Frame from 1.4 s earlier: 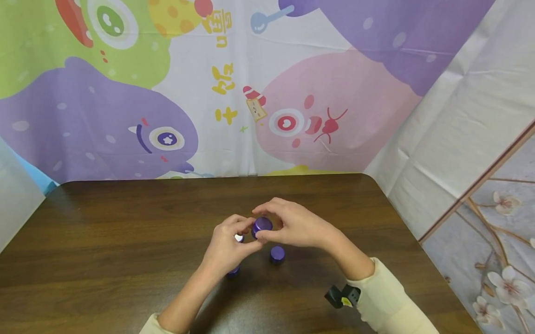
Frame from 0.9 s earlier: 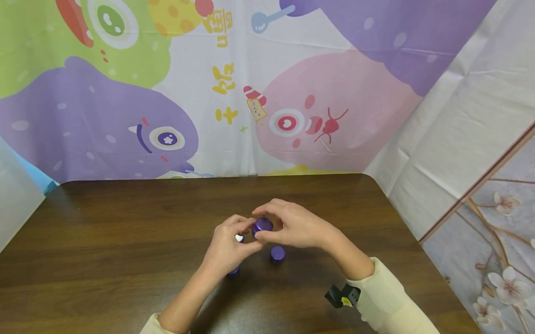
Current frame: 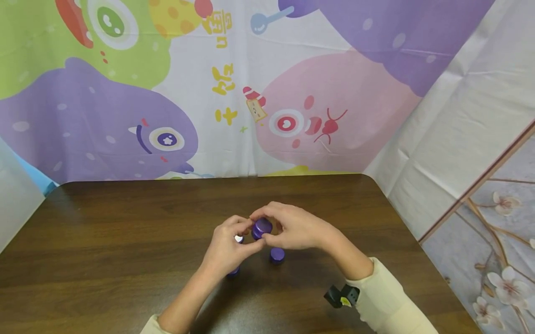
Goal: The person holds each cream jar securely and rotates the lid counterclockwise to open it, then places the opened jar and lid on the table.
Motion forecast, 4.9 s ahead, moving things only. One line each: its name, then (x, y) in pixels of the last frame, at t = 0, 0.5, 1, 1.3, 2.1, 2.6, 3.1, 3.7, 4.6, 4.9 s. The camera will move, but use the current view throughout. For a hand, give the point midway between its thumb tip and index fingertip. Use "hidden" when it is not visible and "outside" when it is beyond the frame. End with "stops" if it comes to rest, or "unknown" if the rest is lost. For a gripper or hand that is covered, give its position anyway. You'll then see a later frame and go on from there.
purple lid with white lining: (262, 226) (263, 226) (264, 226) (265, 227) (265, 229) (266, 229) (268, 223) (278, 220) (283, 225) (282, 226)
right hand: (256, 226) (256, 225) (256, 225) (259, 226) (259, 228) (259, 229) (265, 224) (275, 218) (279, 221) (279, 221)

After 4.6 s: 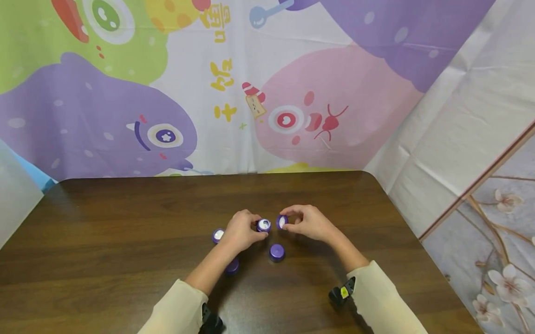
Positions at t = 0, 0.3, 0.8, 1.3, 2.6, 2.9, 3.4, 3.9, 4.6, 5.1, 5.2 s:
purple cream jar with lid: (277, 252) (277, 252) (277, 252) (277, 252) (277, 252) (277, 252) (277, 252) (276, 241) (272, 242) stops
left hand: (262, 224) (263, 225) (263, 227) (263, 228) (266, 247) (267, 251) (272, 255) (274, 245) (270, 240) (267, 243) (266, 242)
right hand: (279, 218) (278, 219) (276, 223) (280, 222) (280, 237) (278, 243) (273, 248) (272, 238) (266, 240) stops

